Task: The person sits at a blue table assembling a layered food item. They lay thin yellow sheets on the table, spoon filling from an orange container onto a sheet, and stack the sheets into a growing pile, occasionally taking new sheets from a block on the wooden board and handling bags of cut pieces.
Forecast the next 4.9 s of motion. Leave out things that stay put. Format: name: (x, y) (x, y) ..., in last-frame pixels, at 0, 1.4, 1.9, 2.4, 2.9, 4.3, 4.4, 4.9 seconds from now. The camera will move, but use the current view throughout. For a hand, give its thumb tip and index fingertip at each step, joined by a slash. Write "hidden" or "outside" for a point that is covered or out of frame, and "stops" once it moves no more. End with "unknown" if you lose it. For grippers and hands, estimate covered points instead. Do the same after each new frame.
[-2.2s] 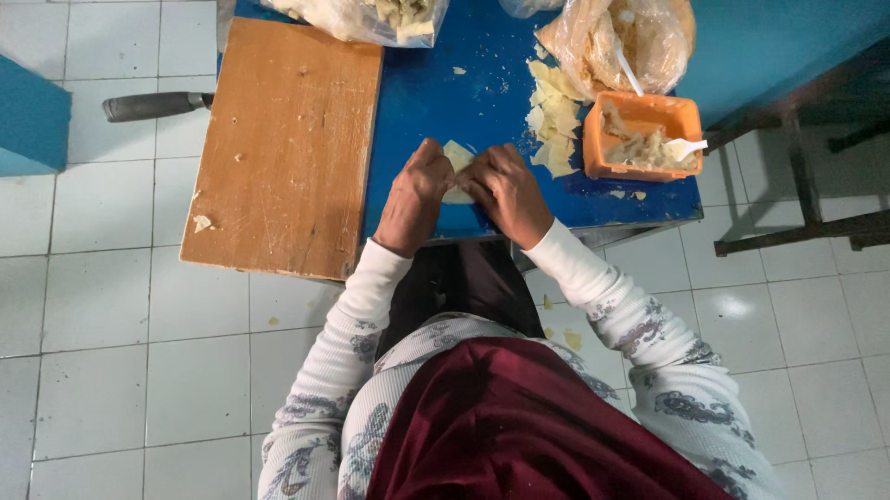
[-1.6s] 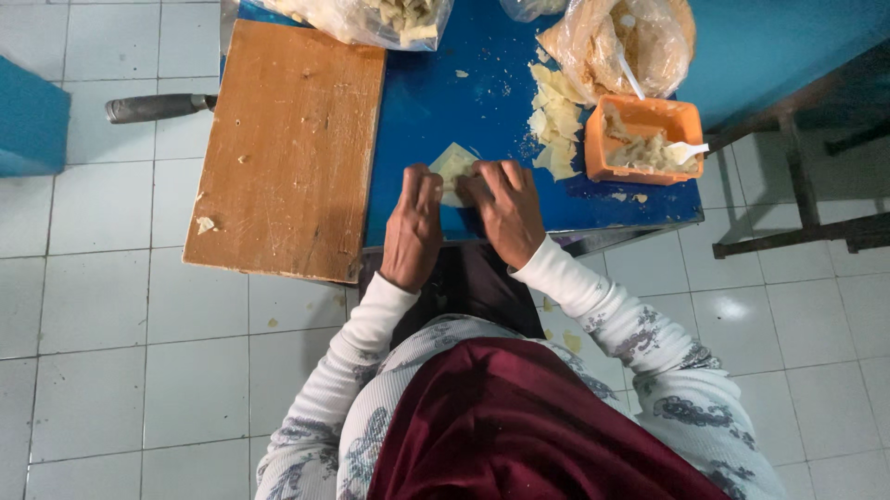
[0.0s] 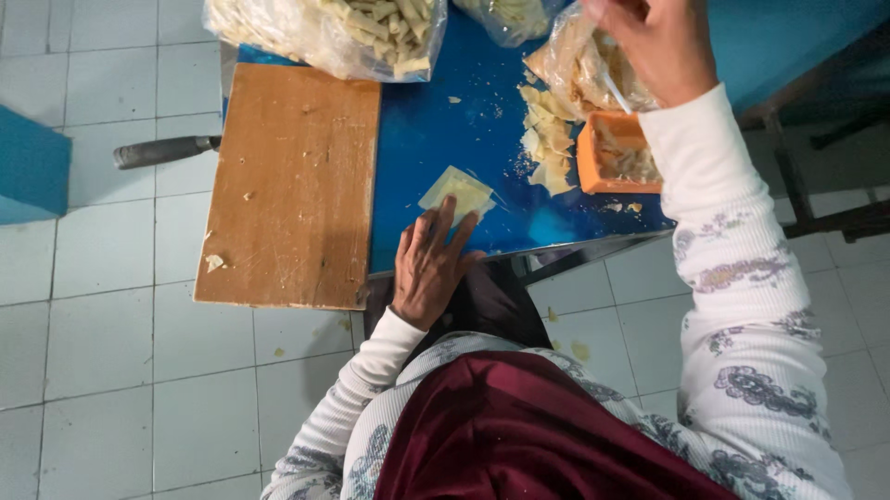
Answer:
white plastic spoon: (616, 92) (606, 72) (566, 138) (473, 205) (600, 99) (604, 88) stops
left hand: (480, 255)/(473, 212) (470, 258)/(470, 219) (428, 225)/(412, 209) (430, 217)/(423, 217) (440, 210)/(433, 211) (450, 208)/(448, 203) (448, 200)/(449, 197) (452, 207)/(453, 200)
right hand: (614, 26)/(613, 21) (618, 67)/(613, 70) (585, 148)/(576, 137) (511, 215)/(497, 201) (627, 117)/(627, 119) (470, 196)/(472, 190) (468, 195)/(470, 186) (466, 207)/(465, 194)

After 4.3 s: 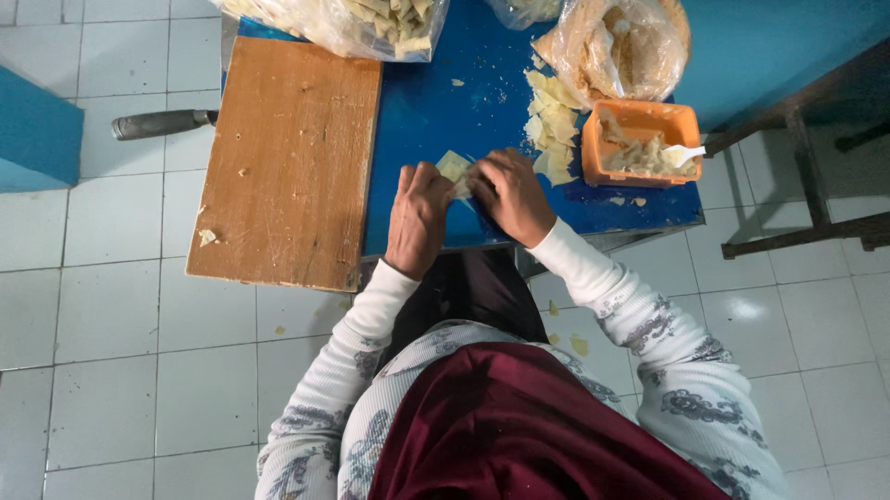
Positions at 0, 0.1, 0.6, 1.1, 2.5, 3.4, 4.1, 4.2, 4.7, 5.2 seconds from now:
white plastic spoon: (616, 76) (616, 76) (616, 76) (616, 76) hidden (617, 57) (628, 61) (636, 57) (484, 162) (472, 175)
left hand: (451, 194)/(449, 190) (449, 187)/(450, 183) (452, 194)/(453, 187) (447, 176)/(442, 177) (433, 214)/(453, 182) (433, 212)/(455, 182) (433, 192)/(420, 183) (432, 189)/(421, 183) (434, 189)/(425, 173) (440, 184)/(435, 168)
right hand: (472, 183)/(474, 177) (470, 182)/(473, 173) (468, 194)/(467, 181) (477, 187)/(466, 176) outside (631, 65)/(638, 61) (647, 73)/(646, 62) (658, 75)/(659, 62) (521, 167)/(512, 160) (525, 192)/(505, 180)

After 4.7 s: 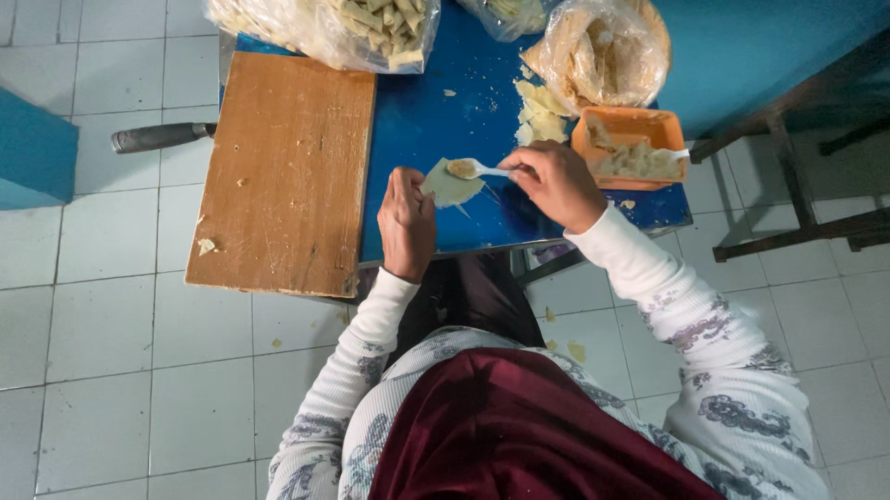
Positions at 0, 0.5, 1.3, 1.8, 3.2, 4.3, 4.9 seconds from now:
white plastic spoon: (477, 169) (465, 182) (642, 63) (605, 85) stops
thin yellow pastry wrapper: (452, 183) (452, 183) (452, 183) (458, 184) (448, 182) (446, 175) (439, 160)
left hand: (429, 197)/(420, 181) (435, 192)/(429, 176) (437, 191)/(436, 174) (451, 203)/(442, 179) (451, 196)/(447, 185) (443, 188)/(441, 174) (430, 195)/(425, 181)
right hand: (514, 174)/(504, 168) (518, 198)/(498, 186) (669, 82)/(664, 77) (513, 204)/(494, 191) (468, 190)/(463, 178) (467, 180)/(460, 169) (458, 170)/(441, 142)

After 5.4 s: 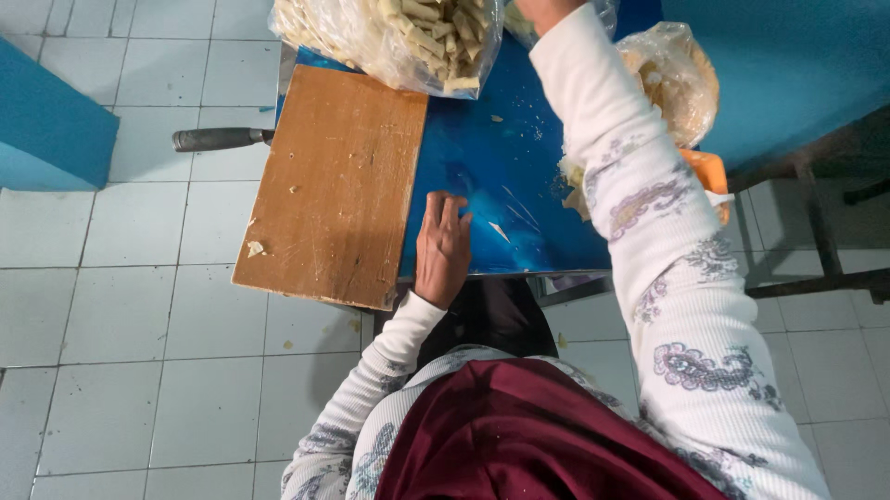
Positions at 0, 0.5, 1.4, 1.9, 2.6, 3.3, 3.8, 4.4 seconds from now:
clear plastic wrapper bag: (520, 21) (542, 18) (549, 26) (559, 32) (529, 80) (532, 155) (551, 92) (568, 38)
large stack of yellow wrappers: (563, 46) (563, 46) (537, 14) (558, 36) (506, 91) (513, 201) (554, 242) (556, 196)
left hand: (466, 215)/(462, 202) (473, 220)/(468, 205) (476, 223)/(470, 207) (476, 222)/(470, 205) (465, 195)/(453, 170) (472, 74)/(467, 73) unknown

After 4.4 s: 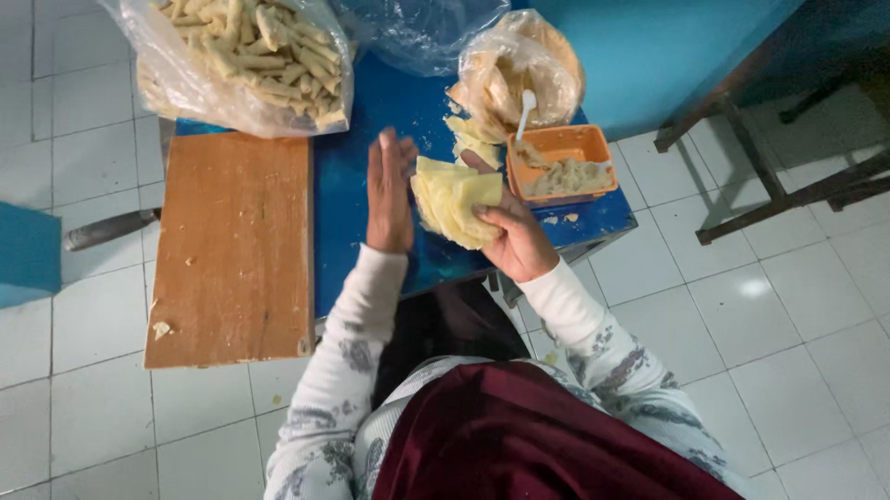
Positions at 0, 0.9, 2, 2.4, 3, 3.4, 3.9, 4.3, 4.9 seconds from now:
large stack of yellow wrappers: (456, 201) (305, 251) (251, 280) stops
small stack of yellow wrappers: hidden hidden (372, 233) (384, 234) (389, 239) (386, 238) (388, 237) (391, 242) (381, 237)
thin yellow pastry wrapper: hidden hidden hidden hidden hidden (434, 155) (403, 175) stops
left hand: (382, 136)/(399, 122) (337, 251)/(325, 225) (374, 237)/(368, 238) (383, 232)/(380, 235) (394, 234)/(384, 246) (375, 234)/(377, 237) (377, 232)/(379, 234) (380, 235)/(383, 240) (365, 238)/(374, 233)
right hand: (479, 212)/(465, 159) (350, 241)/(344, 228) (380, 237)/(382, 227) (406, 220)/(401, 222) (404, 226)/(406, 227) (442, 153)/(445, 157) (405, 215)/(400, 200) (425, 191)/(421, 197) (424, 199)/(419, 190)

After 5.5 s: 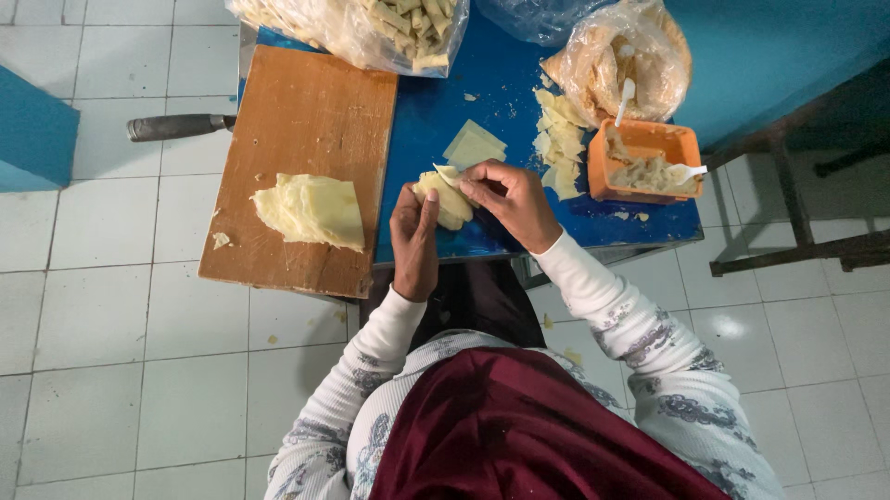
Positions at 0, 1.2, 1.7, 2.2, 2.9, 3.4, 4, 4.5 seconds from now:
thin yellow pastry wrapper: hidden hidden (460, 189) (464, 186) (470, 170) (472, 161) stops
thin yellow pastry wrapper: hidden hidden hidden hidden hidden (456, 195) (468, 176) (471, 168)
left hand: (435, 192)/(440, 189) (434, 201)/(432, 178) (443, 200)/(442, 189) (440, 200)/(441, 192) (433, 211)/(429, 195) (440, 213)/(434, 196) (432, 215)/(424, 202) (442, 209)/(439, 192)
right hand: (463, 187)/(463, 185) (463, 197)/(465, 173) (469, 187)/(466, 191) (479, 179)/(474, 182) (483, 191)/(473, 174) (468, 193)/(466, 186) (484, 194)/(476, 184) (455, 213)/(462, 189)

